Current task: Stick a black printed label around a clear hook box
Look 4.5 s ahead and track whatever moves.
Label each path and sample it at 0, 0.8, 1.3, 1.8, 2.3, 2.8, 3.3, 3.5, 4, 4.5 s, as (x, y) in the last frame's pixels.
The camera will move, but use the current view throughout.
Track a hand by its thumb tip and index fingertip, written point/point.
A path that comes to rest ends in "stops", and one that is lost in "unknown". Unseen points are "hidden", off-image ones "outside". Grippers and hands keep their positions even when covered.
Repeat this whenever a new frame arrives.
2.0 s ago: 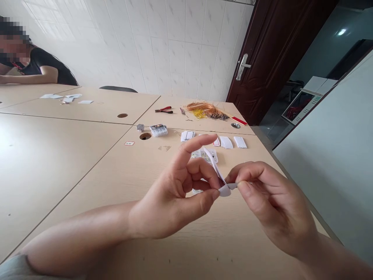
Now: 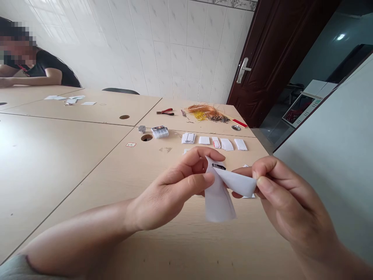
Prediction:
black printed label: (236, 182) (237, 182) (238, 181) (242, 176) (244, 174) (242, 169) (245, 165) (257, 157) (258, 148) (233, 170)
white backing paper: (218, 198) (213, 196) (212, 194) (209, 192) (208, 186) (205, 182) (206, 179) (205, 171) (173, 145) (163, 154)
left hand: (212, 171)/(223, 162) (215, 169)/(216, 164) (213, 168)/(216, 162) (211, 166)/(216, 161) (208, 165)/(219, 147) (206, 162)/(215, 147) (203, 159)/(210, 145) (203, 155)/(208, 142) (180, 135)/(178, 132) (219, 159)/(214, 167)
right hand: (257, 174)/(256, 189) (258, 173)/(256, 191) (262, 172)/(258, 191) (264, 165)/(263, 179) (266, 161)/(264, 175) (262, 158)/(260, 167) (262, 154)/(261, 167) (271, 147)/(270, 157) (272, 139)/(268, 145) (244, 194)/(240, 198)

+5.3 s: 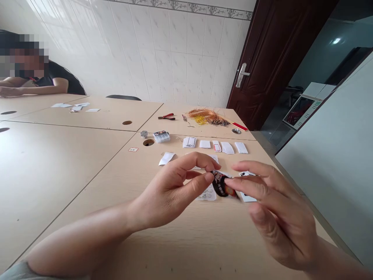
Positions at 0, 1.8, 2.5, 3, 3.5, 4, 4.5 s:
black printed label: (223, 184) (229, 196) (229, 224) (240, 211) (238, 206) (235, 207) (232, 206)
clear plastic hook box: (206, 193) (216, 165) (214, 186) (218, 183) (217, 189) (213, 189) (213, 189)
left hand: (214, 172)/(216, 181) (213, 176)/(210, 162) (214, 176)/(228, 171) (220, 180)/(226, 164) (217, 187)/(237, 166) (226, 204)/(238, 173) (225, 200)/(234, 173)
right hand: (249, 207)/(228, 186) (230, 195)/(225, 186) (237, 214)/(225, 208) (241, 203)/(235, 194) (242, 201)/(234, 189) (240, 202)/(233, 193) (235, 203)/(226, 192)

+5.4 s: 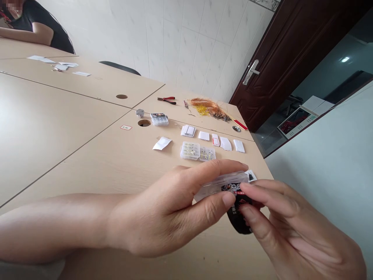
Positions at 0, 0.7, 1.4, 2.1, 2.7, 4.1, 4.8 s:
left hand: (235, 198)/(244, 172) (238, 200)/(247, 177) (238, 197)/(249, 174) (230, 192)/(246, 175) (233, 194)/(247, 175) (229, 192)/(245, 175) (231, 191)/(247, 176)

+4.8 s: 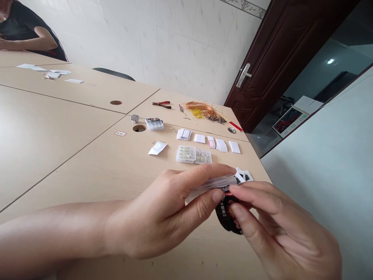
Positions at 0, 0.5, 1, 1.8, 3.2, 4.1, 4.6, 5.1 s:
black printed label: (230, 210) (231, 206) (229, 201) (224, 177) (223, 190) (230, 190) (228, 191) (219, 192)
clear plastic hook box: (212, 187) (210, 187) (210, 186) (209, 183) (214, 202) (222, 203) (224, 204) (219, 204)
left hand: (224, 193)/(239, 177) (220, 188)/(236, 175) (222, 182)/(231, 171) (212, 164)/(222, 152) (226, 178)/(214, 177) (228, 187)/(234, 178) (230, 187)/(233, 179) (226, 187)/(230, 182)
right hand: (234, 204)/(227, 192) (240, 203)/(244, 189) (240, 202)/(248, 180) (241, 209)/(239, 189) (237, 217)/(231, 206) (243, 200)/(250, 203) (248, 197)/(251, 194) (244, 194)/(250, 195)

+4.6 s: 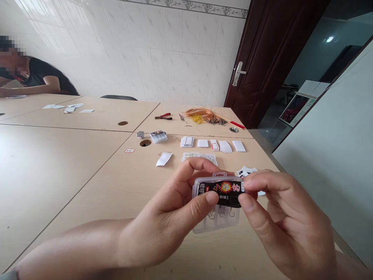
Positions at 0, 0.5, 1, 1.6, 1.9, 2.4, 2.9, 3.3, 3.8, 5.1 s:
black printed label: (222, 191) (214, 193) (211, 189) (210, 197) (229, 189) (231, 194) (231, 193) (228, 194) (230, 193) (231, 193)
clear plastic hook box: (216, 203) (213, 204) (210, 200) (212, 213) (226, 196) (230, 195) stops
left hand: (222, 187)/(223, 179) (218, 187)/(222, 182) (214, 182)/(216, 173) (224, 214)/(229, 166) (207, 183)/(208, 169) (201, 176)/(204, 182) (201, 175)/(204, 181) (197, 173)/(204, 184) (201, 174)/(207, 181) (209, 181)/(210, 183)
right hand: (245, 194)/(244, 191) (242, 192)/(244, 192) (240, 200)/(239, 190) (215, 191)/(205, 173) (227, 192)/(233, 154) (228, 202)/(242, 161) (228, 201)/(243, 164) (225, 203)/(239, 167) (228, 199)/(242, 163) (229, 198)/(241, 158)

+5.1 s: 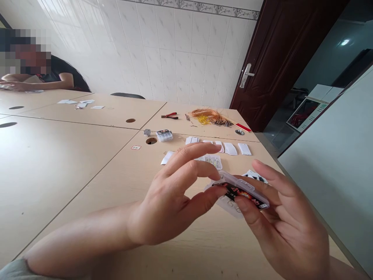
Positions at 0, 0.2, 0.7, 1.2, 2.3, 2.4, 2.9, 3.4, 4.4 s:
black printed label: (240, 195) (236, 196) (237, 199) (236, 194) (236, 192) (236, 190) (239, 179) (206, 141) (163, 132)
clear plastic hook box: (238, 197) (235, 198) (233, 203) (232, 205) (231, 205) (231, 203) (236, 190) (204, 152) (164, 135)
left hand: (217, 181)/(218, 184) (227, 194)/(219, 170) (216, 186)/(215, 166) (216, 181)/(217, 162) (221, 183)/(220, 158) (221, 180)/(220, 158) (234, 210)/(227, 156) (201, 150)/(197, 134) (188, 143)/(187, 137)
right hand: (237, 200)/(253, 161) (233, 200)/(249, 161) (232, 203)/(247, 162) (235, 199)/(242, 160) (237, 194)/(235, 159) (237, 190)/(234, 157) (246, 172)/(238, 147) (257, 160)/(255, 136) (245, 173)/(236, 151)

